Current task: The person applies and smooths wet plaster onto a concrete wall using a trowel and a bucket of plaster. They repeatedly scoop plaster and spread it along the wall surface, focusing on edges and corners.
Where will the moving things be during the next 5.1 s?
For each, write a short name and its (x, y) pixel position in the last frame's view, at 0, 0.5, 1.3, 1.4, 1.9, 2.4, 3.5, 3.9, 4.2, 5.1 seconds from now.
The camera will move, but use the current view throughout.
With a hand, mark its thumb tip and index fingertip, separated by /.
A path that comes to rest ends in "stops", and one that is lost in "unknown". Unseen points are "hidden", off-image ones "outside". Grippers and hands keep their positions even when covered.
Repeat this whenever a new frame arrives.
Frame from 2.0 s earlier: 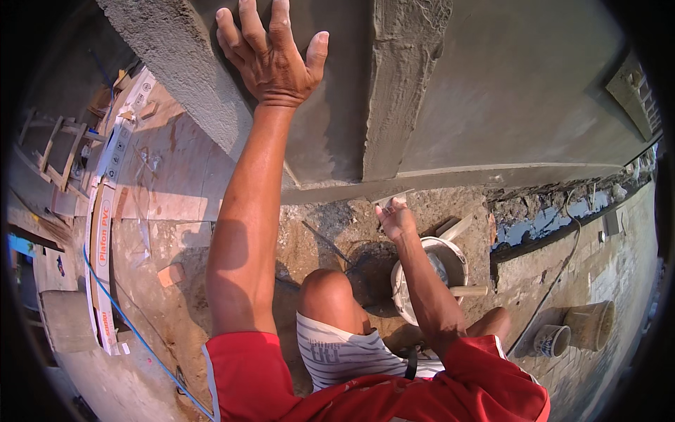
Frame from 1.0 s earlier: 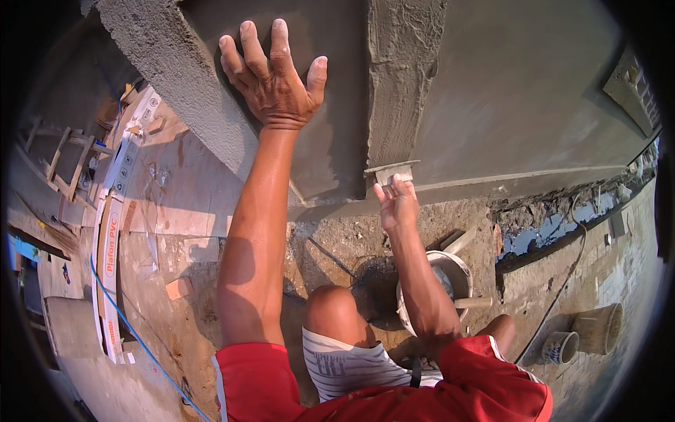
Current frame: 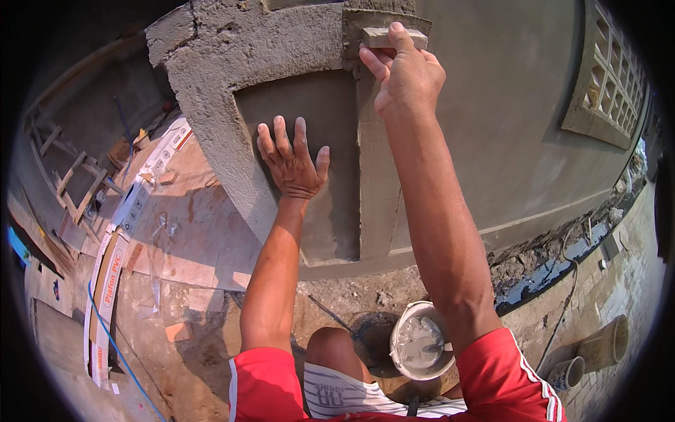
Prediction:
small plastering trowel with wooden block handle: (388, 33) (412, 155) (418, 253) (412, 259) (380, 277) (379, 264) (388, 33) outside (380, 12) (373, 65)
right hand: (396, 27)/(395, 36) outside (426, 253)/(419, 244) (419, 259)/(413, 250) (382, 278)/(381, 274) (378, 266)/(380, 262) (396, 33)/(398, 41) outside (411, 21)/(399, 1) (399, 77)/(381, 60)

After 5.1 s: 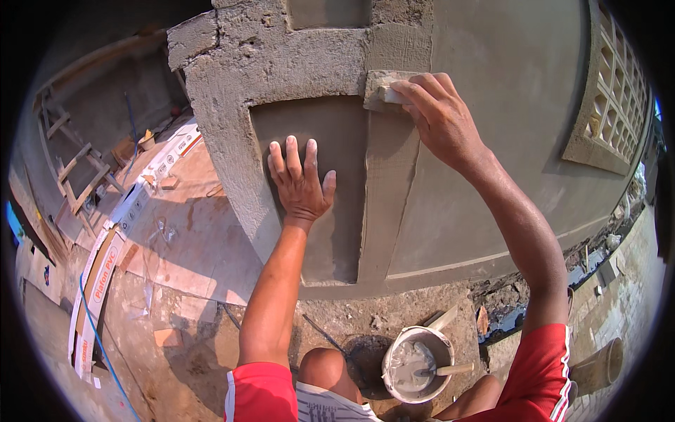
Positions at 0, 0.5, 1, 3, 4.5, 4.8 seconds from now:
small plastering trowel with wooden block handle: (390, 92) (449, 170) (442, 94) (380, 83) (421, 142) (371, 150)
left hand: (334, 172)/(310, 142) (331, 172)/(313, 141) (332, 169)/(311, 140) (332, 171)/(310, 140) (319, 169)/(297, 141) (328, 168)/(296, 138)
right hand: (414, 106)/(399, 88) (454, 173)/(451, 155) (454, 92)/(450, 76) (379, 105)/(393, 86) (416, 163)/(434, 149) (369, 180)/(385, 157)

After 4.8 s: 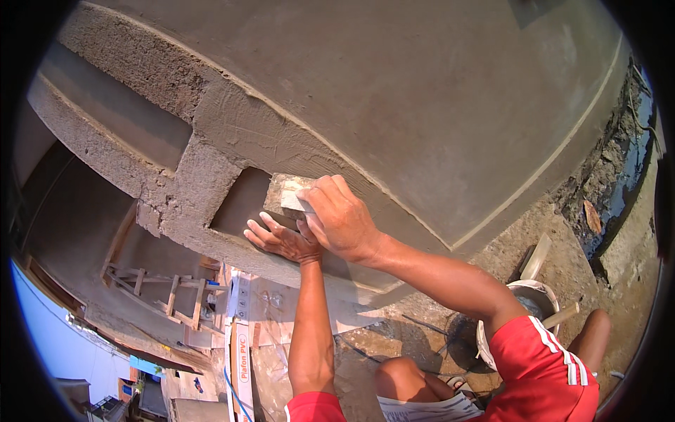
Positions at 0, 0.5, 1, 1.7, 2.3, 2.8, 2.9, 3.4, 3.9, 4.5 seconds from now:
small plastering trowel with wooden block handle: (292, 198) (291, 113) (391, 175) (397, 195) (348, 191) (300, 158) (329, 174) (472, 242) (468, 256) (457, 248)
right hand: (315, 218)/(305, 196) (295, 117)/(288, 90) (398, 180)/(392, 153) (402, 192)/(398, 163) (370, 197)/(350, 196) (330, 152)/(307, 150) (356, 175)/(337, 174) (477, 238)/(473, 229) (472, 253)/(469, 247) (460, 246)/(458, 237)

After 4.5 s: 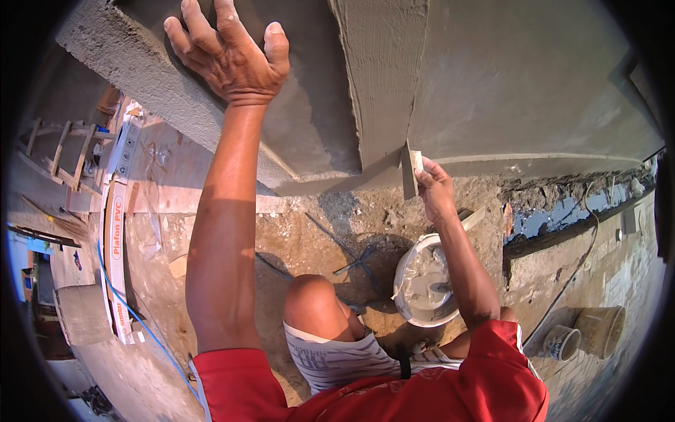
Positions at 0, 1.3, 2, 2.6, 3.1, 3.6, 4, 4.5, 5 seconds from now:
small plastering trowel with wooden block handle: (411, 170) (448, 83) outside (408, 5) outside (398, 134) (399, 197) (411, 218) (384, 248)
left hand: (285, 24)/outside (287, 25)/outside (281, 27)/outside (275, 31)/outside (285, 28)/outside (285, 24)/outside (281, 22)/outside (275, 72)/(225, 43) (350, 258)/(365, 231)
right hand: (417, 169)/(416, 159) (464, 76)/(457, 64) outside (408, 32)/(426, 10) unknown

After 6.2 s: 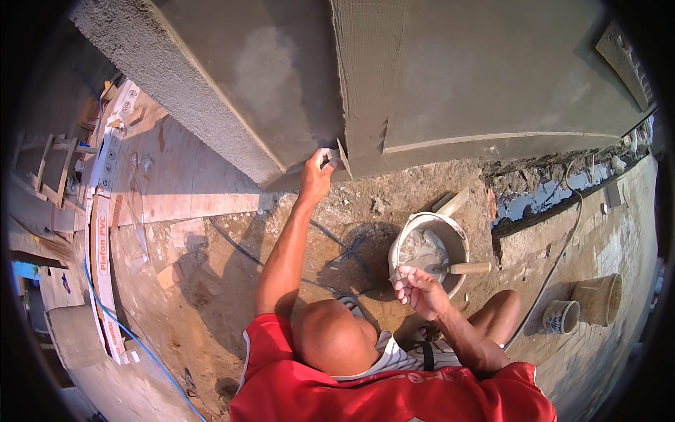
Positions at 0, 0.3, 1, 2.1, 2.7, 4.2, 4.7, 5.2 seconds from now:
small plastering trowel with wooden block handle: (341, 158) (342, 155) (335, 133) outside (321, 92) outside outside (445, 84)
left hand: (335, 163)/(332, 154) (335, 160)/(331, 151) (326, 133)/(326, 121) outside (310, 91)/(314, 88) outside outside (419, 113)/(402, 68)
right hand: (410, 278)/(401, 270) (410, 277)/(401, 269) (415, 277)/(408, 269) (426, 272)/(418, 265) (438, 270)/(431, 264) (429, 268)/(422, 263) (430, 263)/(423, 256) (460, 133)/(457, 101)

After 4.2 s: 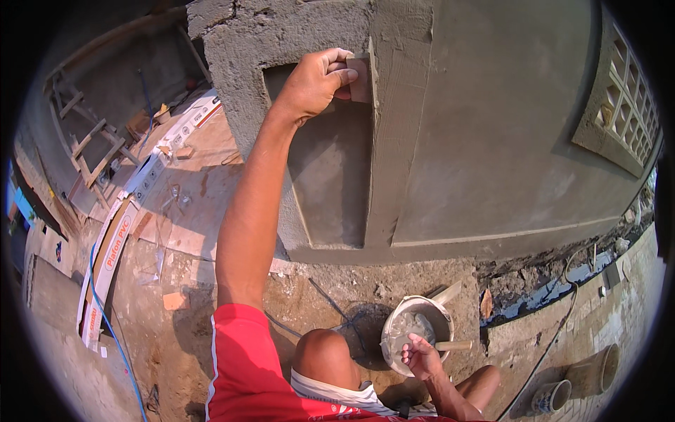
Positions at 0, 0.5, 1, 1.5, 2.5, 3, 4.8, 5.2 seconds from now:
small plastering trowel with wooden block handle: (362, 79) (352, 112) (429, 195) (444, 97) (415, 18) (406, 132) (382, 228) (407, 261)
left hand: (355, 72)/(359, 64) (329, 113)/(331, 88) (410, 211)/(406, 185) (422, 253)/(422, 229) (431, 335)/(444, 316) (425, 331)/(436, 310) (422, 353)/(436, 332) (416, 354)/(428, 331)
right hand: (416, 341)/(410, 336) (417, 333)/(411, 328) (436, 225)/(439, 206) (445, 111)/(452, 93) (441, 24)/(429, 3) (427, 139)/(412, 122) (396, 235)/(385, 226) (410, 265)/(409, 260)

